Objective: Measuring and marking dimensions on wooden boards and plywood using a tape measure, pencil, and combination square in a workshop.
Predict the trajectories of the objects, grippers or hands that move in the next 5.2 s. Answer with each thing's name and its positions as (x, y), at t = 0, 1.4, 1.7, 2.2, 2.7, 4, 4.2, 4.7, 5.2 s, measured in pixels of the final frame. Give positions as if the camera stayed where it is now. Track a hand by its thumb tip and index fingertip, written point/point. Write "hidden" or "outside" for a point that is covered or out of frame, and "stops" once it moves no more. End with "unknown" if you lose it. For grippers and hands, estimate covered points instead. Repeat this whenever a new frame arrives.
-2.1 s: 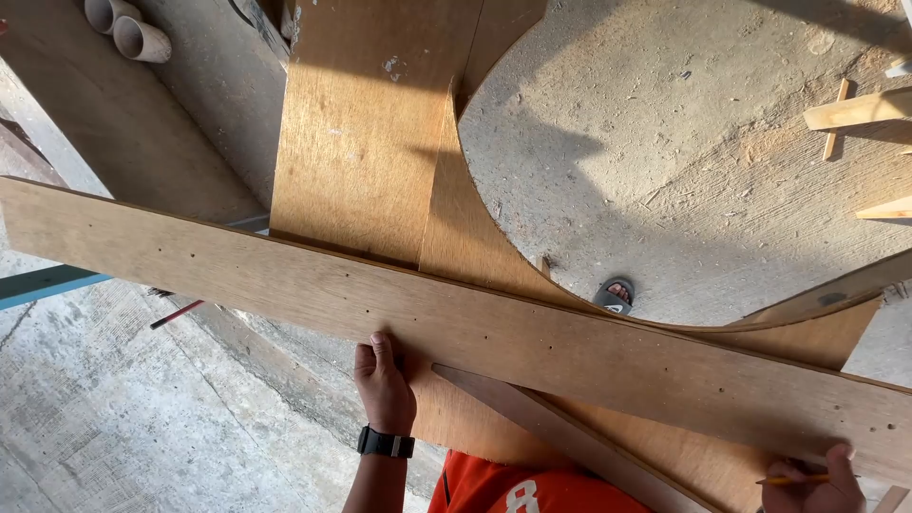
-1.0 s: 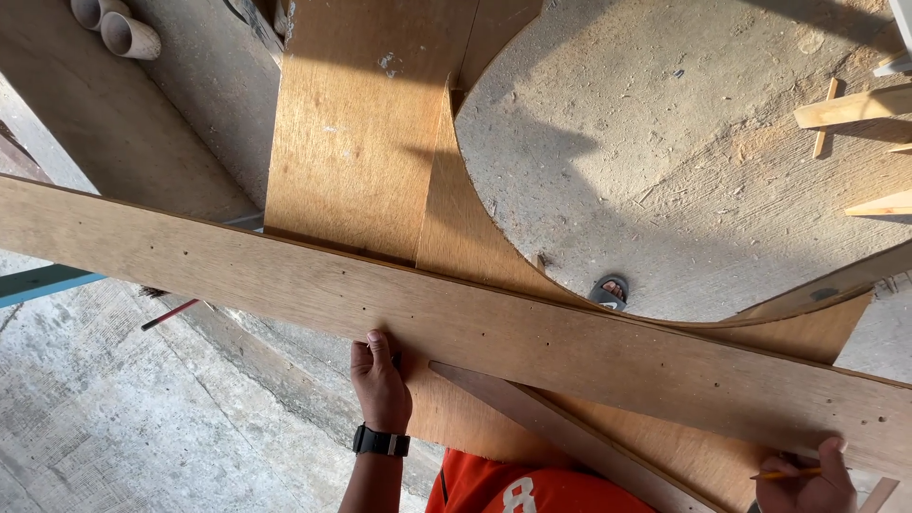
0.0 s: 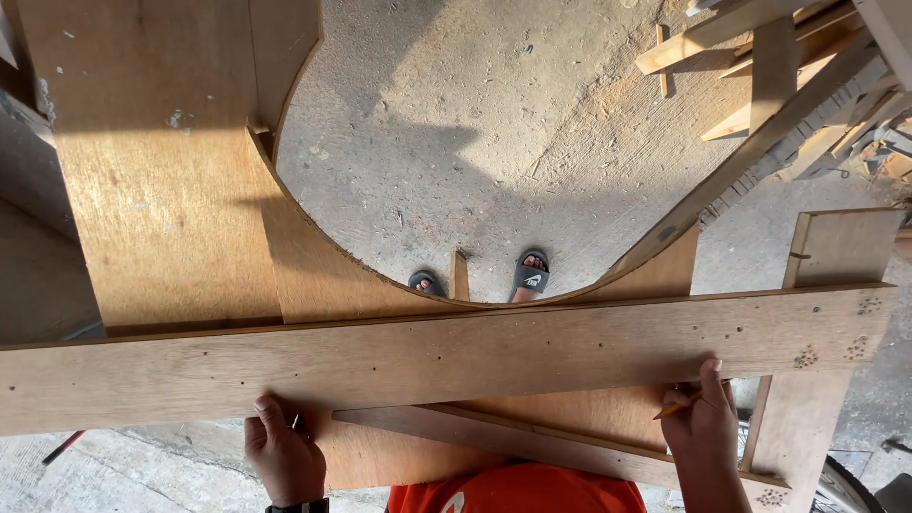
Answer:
yellow pencil: (680, 405) (680, 407) (678, 406) (679, 406) (679, 407) (671, 411) (675, 410) (687, 406) (700, 401)
left hand: (258, 401)/(282, 422) (259, 402)/(281, 413) (258, 402)/(278, 407) (259, 402)/(280, 410) (259, 403)/(282, 412) (518, 398)/(509, 345) (520, 399)/(511, 345) (500, 397)/(515, 345) (481, 405)/(483, 334)

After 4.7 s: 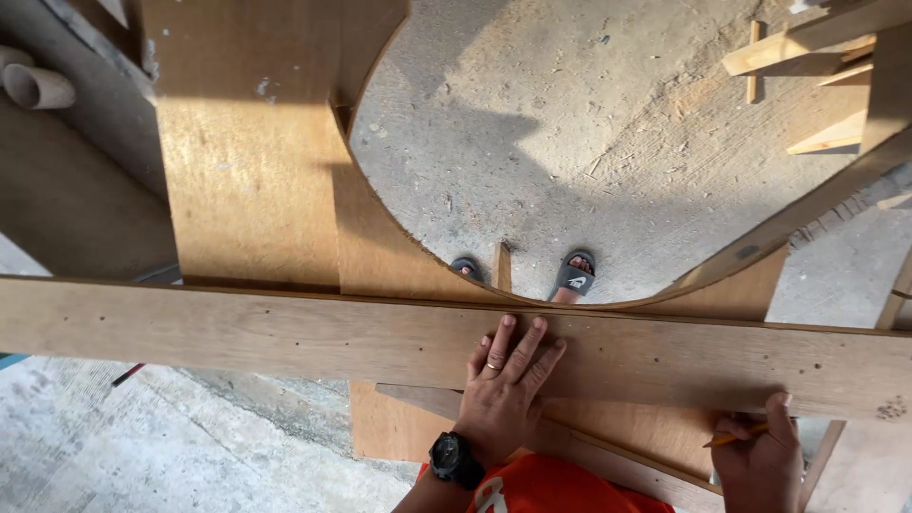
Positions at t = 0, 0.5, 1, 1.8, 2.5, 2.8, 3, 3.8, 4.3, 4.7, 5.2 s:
long wooden T-square straightedge: (459, 348) (452, 336) (441, 338) (455, 344) (444, 338) (445, 336) (445, 336) (438, 345) stops
yellow pencil: (734, 435) (749, 432) (745, 426) (732, 434) (738, 430) (743, 429) (746, 432) (729, 436) (719, 434) stops
left hand: (536, 394)/(560, 344) (516, 398)/(530, 328) (514, 405)/(531, 320) (509, 397)/(529, 321) (504, 400)/(525, 321) (496, 398)/(527, 323) (496, 398)/(529, 322) (502, 400)/(528, 322) (501, 396)/(523, 321) stops

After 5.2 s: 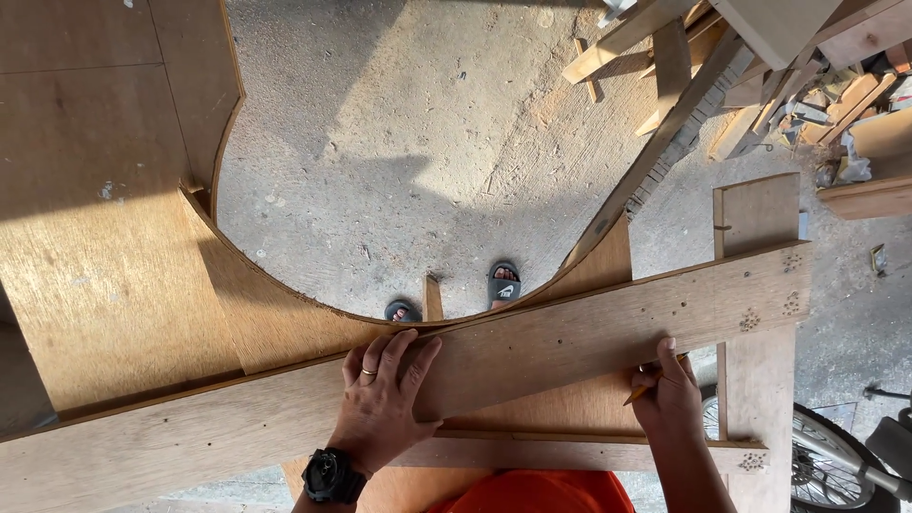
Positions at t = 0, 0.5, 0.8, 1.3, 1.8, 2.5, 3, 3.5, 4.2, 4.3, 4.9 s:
long wooden T-square straightedge: (376, 393) (375, 394) (375, 395) (387, 386) (384, 384) (394, 389) (364, 388) (357, 387) (355, 385) (353, 388) (372, 384)
yellow pencil: (640, 389) (640, 391) (641, 391) (653, 379) (670, 383) (700, 391) (354, 290) (260, 343) (270, 333) (244, 349) (459, 298)
left hand: (440, 427)/(435, 342) (439, 424)/(435, 342) (440, 425)/(435, 343) (446, 416)/(439, 348) (448, 422)/(436, 354) (444, 413)/(434, 353) (460, 381)/(435, 346) (471, 375)/(399, 339) stops
right hand: (666, 338)/(669, 354) (668, 339)/(669, 357) (669, 338)/(671, 366) (670, 326)/(672, 350) (676, 318)/(664, 330) (733, 365)/(707, 353) (374, 273)/(357, 283) (252, 348)/(253, 347) (260, 346)/(268, 346) (233, 360)/(234, 358) (453, 300)/(451, 308)

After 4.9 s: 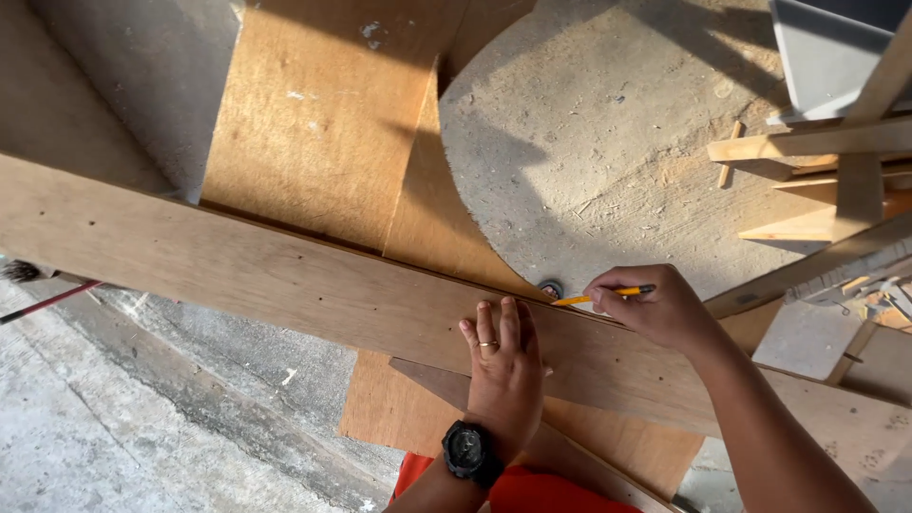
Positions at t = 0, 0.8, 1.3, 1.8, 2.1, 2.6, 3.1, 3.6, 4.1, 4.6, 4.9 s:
long wooden T-square straightedge: (463, 328) (486, 334) (497, 342) stops
yellow pencil: (603, 295) (679, 308) (785, 353) (667, 304) (729, 322) (626, 278) (770, 342) (604, 269) (652, 312) (663, 316) (665, 313)
left hand: (548, 369)/(521, 305) (567, 361)/(518, 307) (573, 365)/(511, 308) stops
right hand: (597, 294)/(588, 300) (673, 305)/(662, 312) (782, 357)/(772, 372) (668, 309)/(698, 330) (728, 330)/(761, 352) (616, 274)/(612, 286) (765, 340)/(757, 360) (591, 268)/(589, 280) (634, 307)/(622, 317) (650, 310)/(640, 322) (653, 308)/(650, 324)

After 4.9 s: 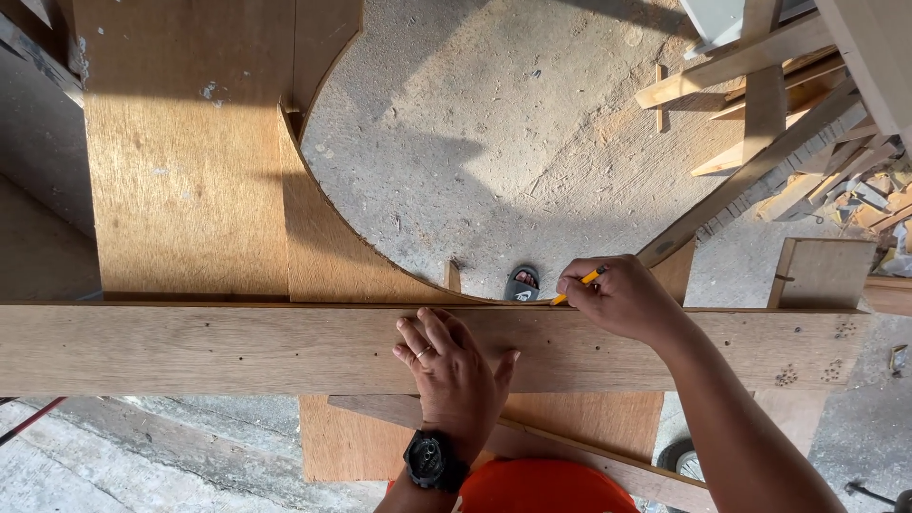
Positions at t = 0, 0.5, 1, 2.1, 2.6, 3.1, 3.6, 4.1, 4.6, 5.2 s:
long wooden T-square straightedge: (426, 349) (428, 352) (428, 354) (382, 341) (383, 346) (472, 337) (556, 307) (508, 140) (653, 118) (810, 95)
yellow pencil: (579, 285) (682, 288) (679, 329) (652, 307) (675, 315) (806, 361) (877, 386) (812, 284) hidden hidden
plywood piece with curved cutout: (522, 406) (522, 406) (522, 406) (522, 406) (522, 406) (522, 406) (522, 406) (522, 406) (522, 406) (487, 377)
left hand: (517, 351)/(437, 313) (514, 355)/(440, 320) (492, 355)/(429, 312) (286, 384)/(270, 380) (272, 365)/(272, 394) (339, 361)/(354, 360) (498, 361)/(551, 318) (676, 356)/(655, 313) (424, 401)/(429, 391) (367, 449)/(396, 413)
right hand: (565, 283)/(568, 299) (671, 284)/(661, 287) (634, 377)/(654, 312) (614, 387)/(631, 314) (631, 396)/(651, 324) (711, 416)/(784, 359) (782, 416)/(858, 343) (758, 317)/(742, 301) (832, 353)/(832, 360) (833, 272)/(839, 305)

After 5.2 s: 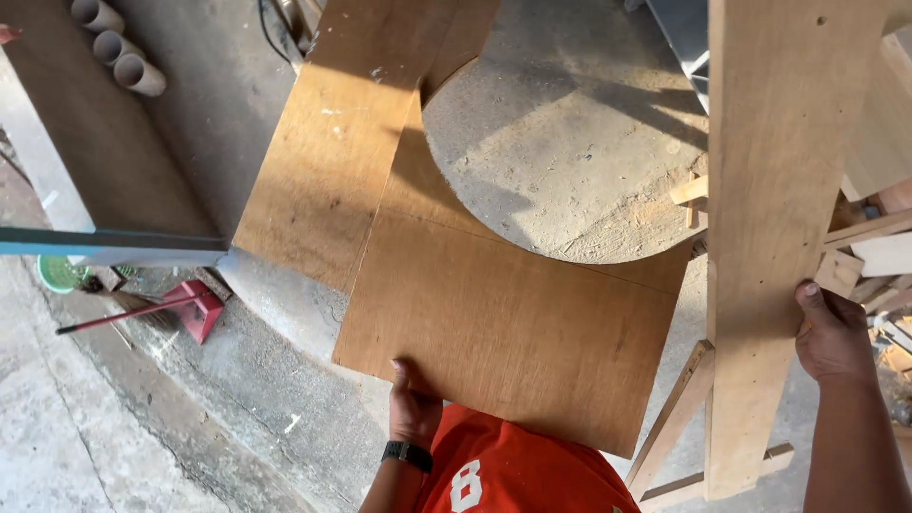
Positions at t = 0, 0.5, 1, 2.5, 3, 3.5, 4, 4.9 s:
long wooden T-square straightedge: (784, 143) (789, 180) (756, 215) outside outside outside outside outside
plywood piece with curved cutout: (510, 311) (429, 262) (434, 269) hidden hidden hidden hidden hidden
left hand: (394, 358)/(422, 346) (331, 298)/(353, 289) (337, 310)/(306, 320) outside outside outside outside outside
right hand: (805, 281)/(812, 313) (829, 330)/(825, 329) (797, 381)/(791, 379) outside outside outside outside outside

